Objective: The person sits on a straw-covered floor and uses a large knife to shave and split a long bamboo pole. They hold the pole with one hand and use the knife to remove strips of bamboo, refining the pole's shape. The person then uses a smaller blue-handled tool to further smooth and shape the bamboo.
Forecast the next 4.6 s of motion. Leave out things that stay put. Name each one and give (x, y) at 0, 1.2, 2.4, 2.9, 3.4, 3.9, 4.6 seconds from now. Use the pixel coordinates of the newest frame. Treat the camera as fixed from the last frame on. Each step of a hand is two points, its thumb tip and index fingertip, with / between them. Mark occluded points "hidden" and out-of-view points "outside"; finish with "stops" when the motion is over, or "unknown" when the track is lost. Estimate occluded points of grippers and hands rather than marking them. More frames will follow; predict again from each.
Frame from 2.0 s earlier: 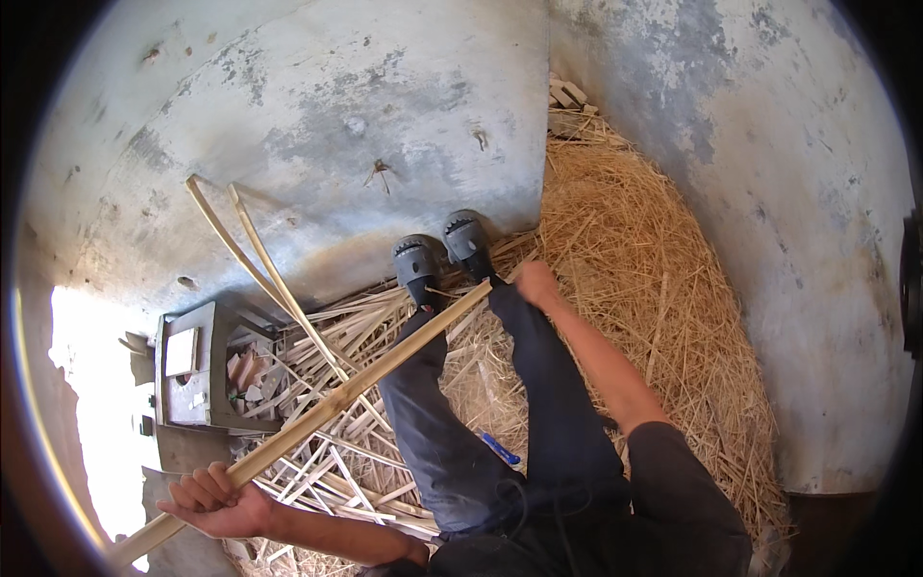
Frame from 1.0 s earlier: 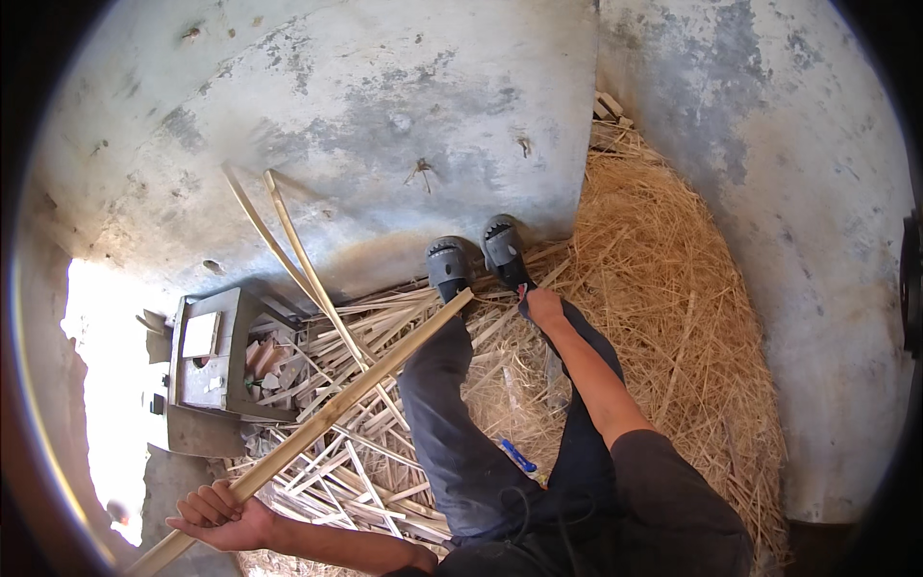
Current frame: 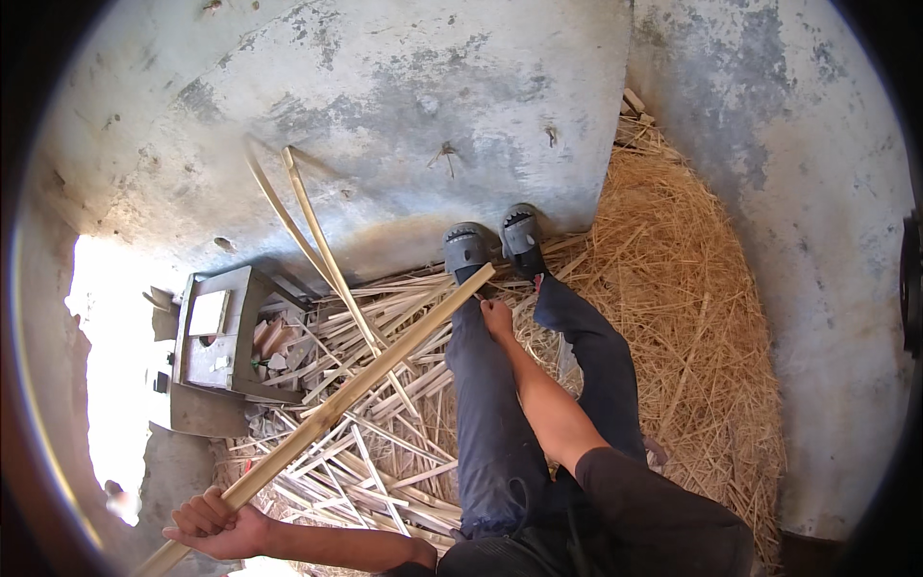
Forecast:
long split bamboo strip: (332, 410) (400, 388) (461, 336) (576, 355) (689, 333) (681, 253) (694, 254)
small blue-handled knife: hidden hidden (668, 380) (697, 352) (729, 347) (727, 378) (652, 421)
left hand: (167, 523)/(206, 531) (205, 459)/(244, 471) (243, 412)/(284, 427) (374, 370)/(413, 364) (552, 433)/(537, 383) (558, 417)/(564, 446) (575, 429)/(574, 444)
right hand: (487, 296)/(488, 303) (504, 446)/(512, 440) (668, 356)/(645, 330) (689, 316)/(670, 315) (717, 310)/(691, 315) (720, 363)/(704, 344) (622, 422)/(637, 392)

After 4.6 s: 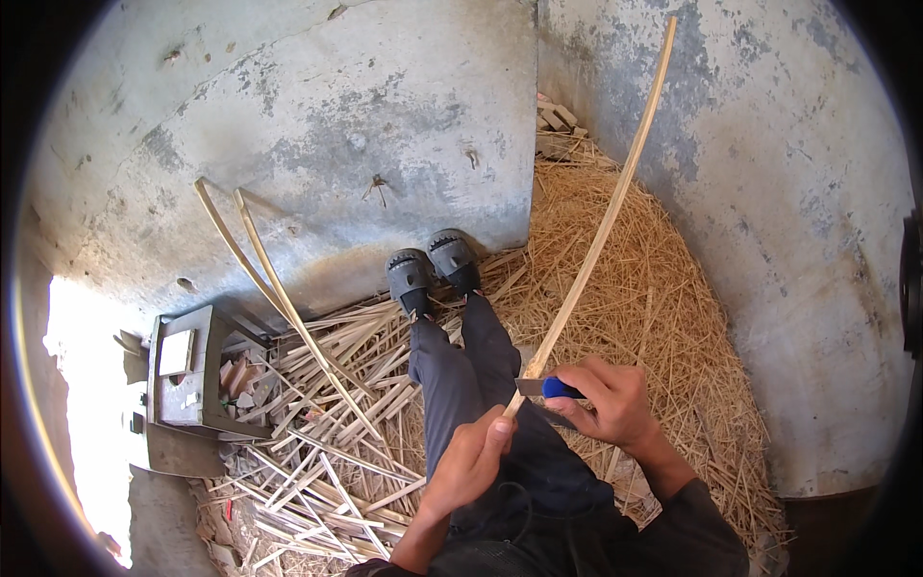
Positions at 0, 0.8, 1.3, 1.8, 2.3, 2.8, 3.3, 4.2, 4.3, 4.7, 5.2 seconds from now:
long split bamboo strip: (598, 242) (591, 281) (592, 255) (594, 259) (581, 285) (559, 298) (560, 345) (561, 287) (564, 273) (579, 257) (577, 260)
small blue-handled knife: (554, 388) (660, 290) (549, 392) (556, 381) (584, 345) (591, 300) (658, 215) (604, 331) (580, 365) (547, 385) (543, 384)
left hand: (503, 416)/(510, 434) (484, 448)/(492, 473) (499, 429)/(500, 445) (500, 431)/(491, 442) (491, 445)/(483, 458) (471, 454)/(467, 471) (465, 483)/(461, 496) (477, 428)/(489, 459) (479, 419)/(494, 454) (489, 417)/(503, 449) (493, 422)/(498, 443)
right hand: (546, 404)/(557, 375) (644, 287)/(651, 284) (538, 405)/(553, 381) (545, 396)/(562, 373) (576, 351)/(590, 335) (582, 304)/(593, 289) (647, 210)/(654, 207) (597, 331)/(594, 326) (570, 368)/(576, 352) (540, 399)/(554, 377) (537, 399)/(551, 375)

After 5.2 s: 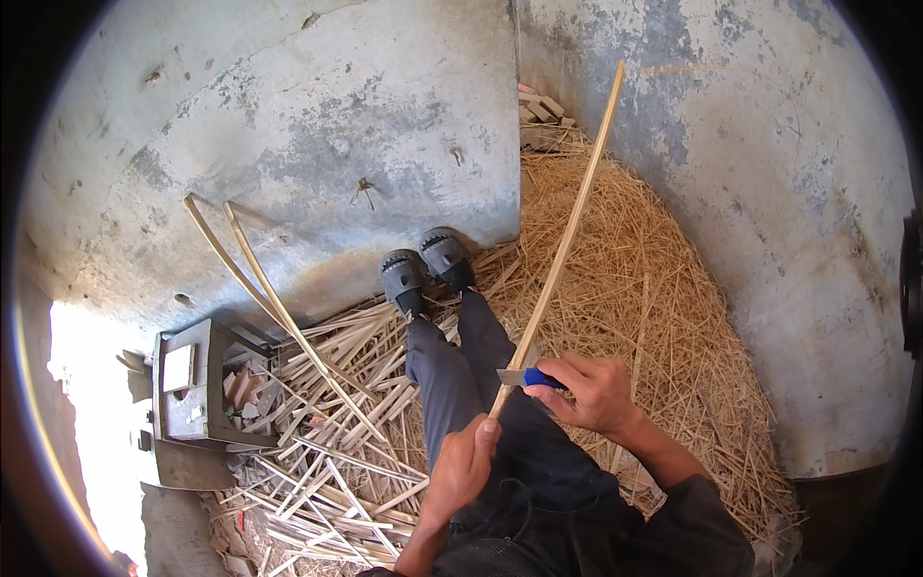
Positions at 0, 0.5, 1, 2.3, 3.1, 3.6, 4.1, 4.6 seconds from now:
long split bamboo strip: (564, 251) (565, 260) (564, 294) (584, 254) (578, 249) (572, 256) (572, 266) (556, 257)
small blue-handled knife: (535, 378) (543, 368) (595, 297) (549, 389) (543, 381) (540, 385) (567, 346) (562, 375)
left hand: (487, 419)/(494, 439) (486, 427)/(490, 446) (478, 452)/(479, 469) (504, 427)/(488, 440) (500, 425)/(485, 438) (496, 429)/(482, 444) (494, 444)/(482, 459) (482, 438)/(470, 457)
right hand: (530, 394)/(543, 369) (536, 382)/(550, 359) (579, 311)/(591, 295) (539, 403)/(552, 379) (535, 394)/(552, 372) (530, 398)/(549, 375) (575, 338)/(587, 327) (549, 383)/(563, 359)

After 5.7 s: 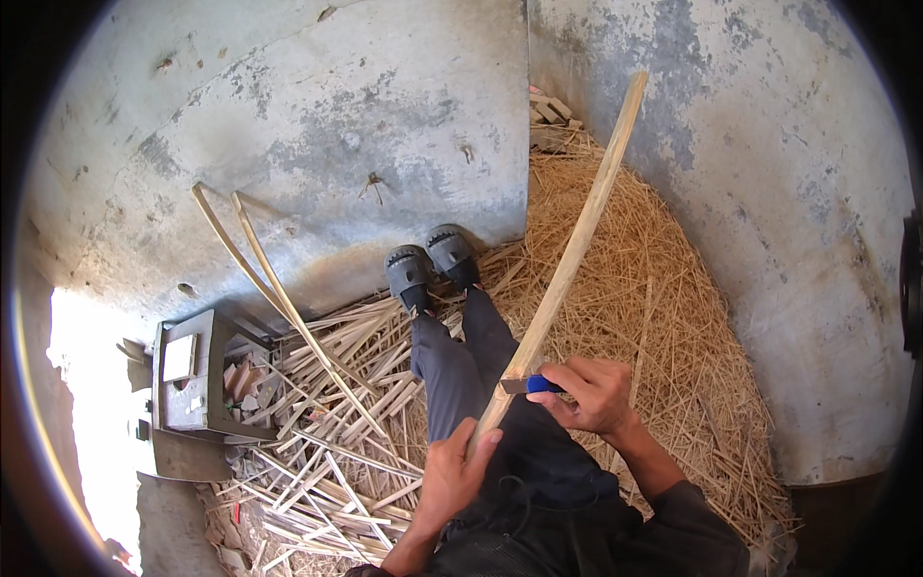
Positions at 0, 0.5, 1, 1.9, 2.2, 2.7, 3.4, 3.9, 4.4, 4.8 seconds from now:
long split bamboo strip: (574, 254) (565, 288) (577, 253) (579, 278) (575, 250) (583, 269) (557, 296) (563, 366) (556, 275) (588, 247)
small blue-handled knife: (538, 385) (646, 305) (540, 391) (623, 327) (549, 389) (580, 344) (591, 293) (700, 205) (651, 290) (557, 373)
left hand: (497, 430)/(477, 446) (481, 459)/(476, 477) (493, 434)/(479, 451) (490, 451)/(478, 468) (489, 435)/(486, 455) (496, 440)/(477, 454) (480, 453)/(464, 466) (460, 494)/(451, 505) (473, 417)/(495, 448) (500, 408)/(511, 429)
right hand: (530, 396)/(547, 375) (637, 301)/(640, 295) (530, 405)/(544, 381) (607, 329)/(615, 321) (538, 403)/(552, 380) (563, 356)/(576, 339) (582, 298)/(588, 282) (686, 197)/(685, 207) (641, 290)/(643, 290) (548, 385)/(561, 363)

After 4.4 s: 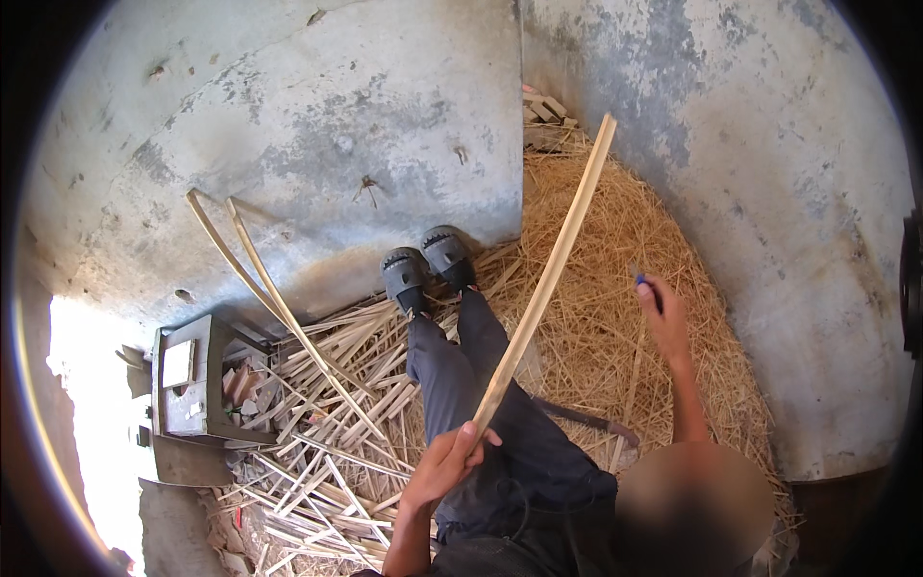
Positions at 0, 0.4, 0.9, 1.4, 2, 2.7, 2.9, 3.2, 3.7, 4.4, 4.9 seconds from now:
long split bamboo strip: (551, 277) (582, 248) (582, 245) (577, 246) (570, 279) (560, 348) (514, 332) (534, 282) (593, 263) (583, 235) (573, 238)
small blue-handled knife: (648, 290) (552, 375) (547, 370) (538, 377) (578, 325) (674, 209) (686, 217) (610, 286) (589, 320) (548, 375) (545, 369)
left hand: (469, 421)/(492, 451) (495, 411)/(508, 432) (497, 420)/(495, 435) (496, 421)/(493, 430) (486, 441)/(481, 449) (459, 488)/(456, 501) (435, 481)/(447, 502) (458, 435)/(481, 464) (514, 417)/(518, 426) (510, 412)/(496, 419) (505, 416)/(489, 430)
right hand: (637, 290)/(639, 290) (543, 388)/(556, 365) (537, 385)/(550, 361) (528, 393)/(545, 369) (565, 335)/(577, 316) (667, 198)/(666, 204) (675, 206)/(673, 221) (601, 288)/(590, 287) (560, 328)/(556, 322) (537, 389)/(550, 363) (539, 383)/(553, 358)

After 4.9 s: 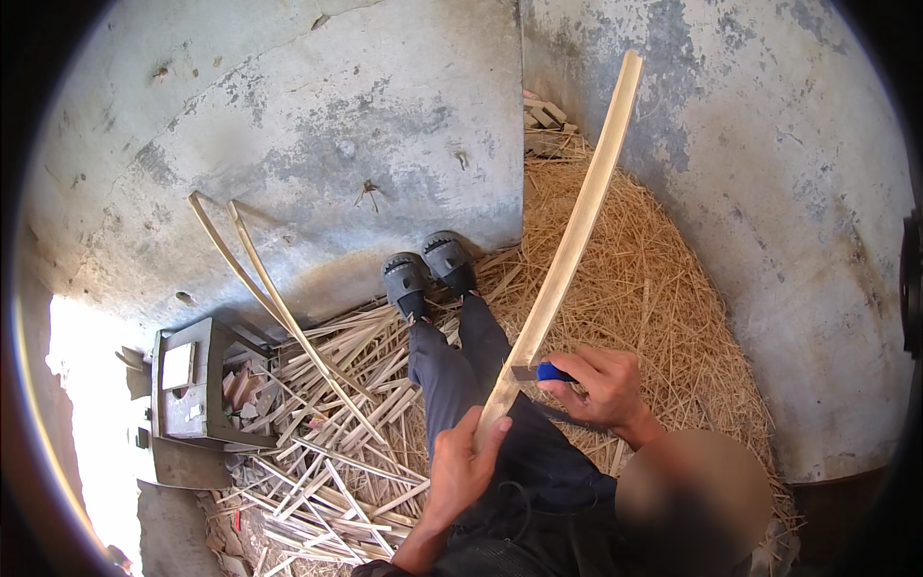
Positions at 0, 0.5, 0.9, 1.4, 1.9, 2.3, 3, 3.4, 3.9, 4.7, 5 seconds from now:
long split bamboo strip: (574, 242) (567, 258) (550, 296) (569, 247) (567, 243) (559, 253) (557, 328) (586, 380) (538, 314) (601, 239) (600, 246)
small blue-handled knife: (547, 372) (552, 365) (663, 285) (542, 387) (546, 378) (540, 376) (627, 247) (672, 215) (636, 338) (553, 392) (552, 387)
left hand: (506, 419)/(491, 433) (501, 430)/(487, 441) (485, 460)/(477, 472) (507, 433)/(497, 431) (505, 428)/(490, 437) (501, 431)/(487, 439) (488, 474)/(475, 479) (494, 501)/(485, 500) (475, 441)/(477, 455) (506, 415)/(522, 433) (512, 419)/(518, 434)
right hand: (541, 386)/(555, 361) (552, 368)/(563, 346) (653, 280)/(652, 283) (530, 402)/(542, 377) (533, 391)/(548, 367) (530, 387)/(546, 365) (618, 244)/(621, 236) (658, 205)/(659, 209) (627, 342)/(637, 342) (542, 405)/(548, 379) (536, 401)/(551, 374)

